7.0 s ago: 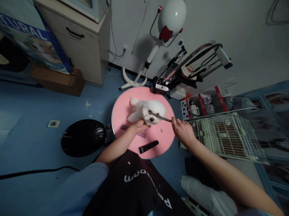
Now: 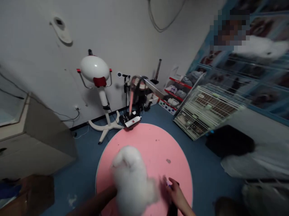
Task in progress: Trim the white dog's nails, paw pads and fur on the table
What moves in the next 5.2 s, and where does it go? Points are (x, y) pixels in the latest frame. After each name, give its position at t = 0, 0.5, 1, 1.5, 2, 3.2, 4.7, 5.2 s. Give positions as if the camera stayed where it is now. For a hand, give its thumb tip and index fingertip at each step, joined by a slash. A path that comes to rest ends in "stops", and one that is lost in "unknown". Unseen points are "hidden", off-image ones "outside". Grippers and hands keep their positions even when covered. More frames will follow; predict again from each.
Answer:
small white dog: hidden (138, 184) (130, 193) (124, 206) (128, 207) (131, 200) (132, 194) (132, 194)
purple nail clippers: (168, 182) outside outside outside outside outside outside outside
right hand: (165, 182)/(166, 182) outside outside outside outside outside outside outside

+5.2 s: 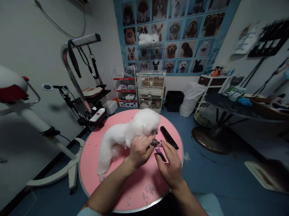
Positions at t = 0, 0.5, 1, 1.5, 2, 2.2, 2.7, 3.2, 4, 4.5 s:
purple nail clippers: (158, 148) (159, 146) (158, 148) (158, 148) (168, 152) (162, 147) (154, 168) (157, 161) (155, 148) (147, 151)
left hand: (154, 143)/(155, 138) (154, 143)/(156, 138) (152, 142)/(155, 135) (152, 143)/(156, 136) (157, 150)/(157, 132) (155, 168)/(154, 132) (149, 151)/(147, 158) (144, 151)/(143, 157) (145, 149)/(144, 153) (143, 147)/(143, 150)
right hand: (159, 153)/(162, 141) (161, 151)/(162, 141) (162, 152)/(160, 143) (163, 151)/(159, 143) (162, 150)/(160, 146) (154, 145)/(154, 146) (150, 161)/(149, 161) (152, 158)/(151, 155) (147, 152)/(149, 145) (148, 154)/(145, 144)

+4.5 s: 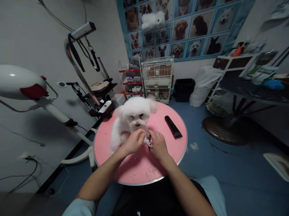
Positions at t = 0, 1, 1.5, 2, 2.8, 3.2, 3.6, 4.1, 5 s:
small white dog: (131, 122) (129, 121) (129, 122) (129, 122) (119, 132) (113, 134) (111, 134) (108, 134) (105, 137)
purple nail clippers: (150, 138) (148, 139) (158, 140) (159, 145) (165, 144) (159, 143) (159, 143) (161, 138) (155, 137)
left hand: (145, 134)/(146, 136) (145, 135)/(146, 136) (143, 136)/(144, 141) (152, 136)/(149, 139) (157, 141)/(160, 141) (151, 140)/(155, 140) (150, 140)/(154, 140) (149, 137)/(150, 138) (144, 136)/(146, 139)
right hand: (150, 141)/(148, 131) (148, 141)/(146, 137) (157, 144)/(155, 135) (159, 148)/(159, 141) (166, 143)/(165, 130) (162, 140)/(160, 130) (161, 140)/(158, 129) (161, 137)/(159, 126) (154, 136)/(151, 126)

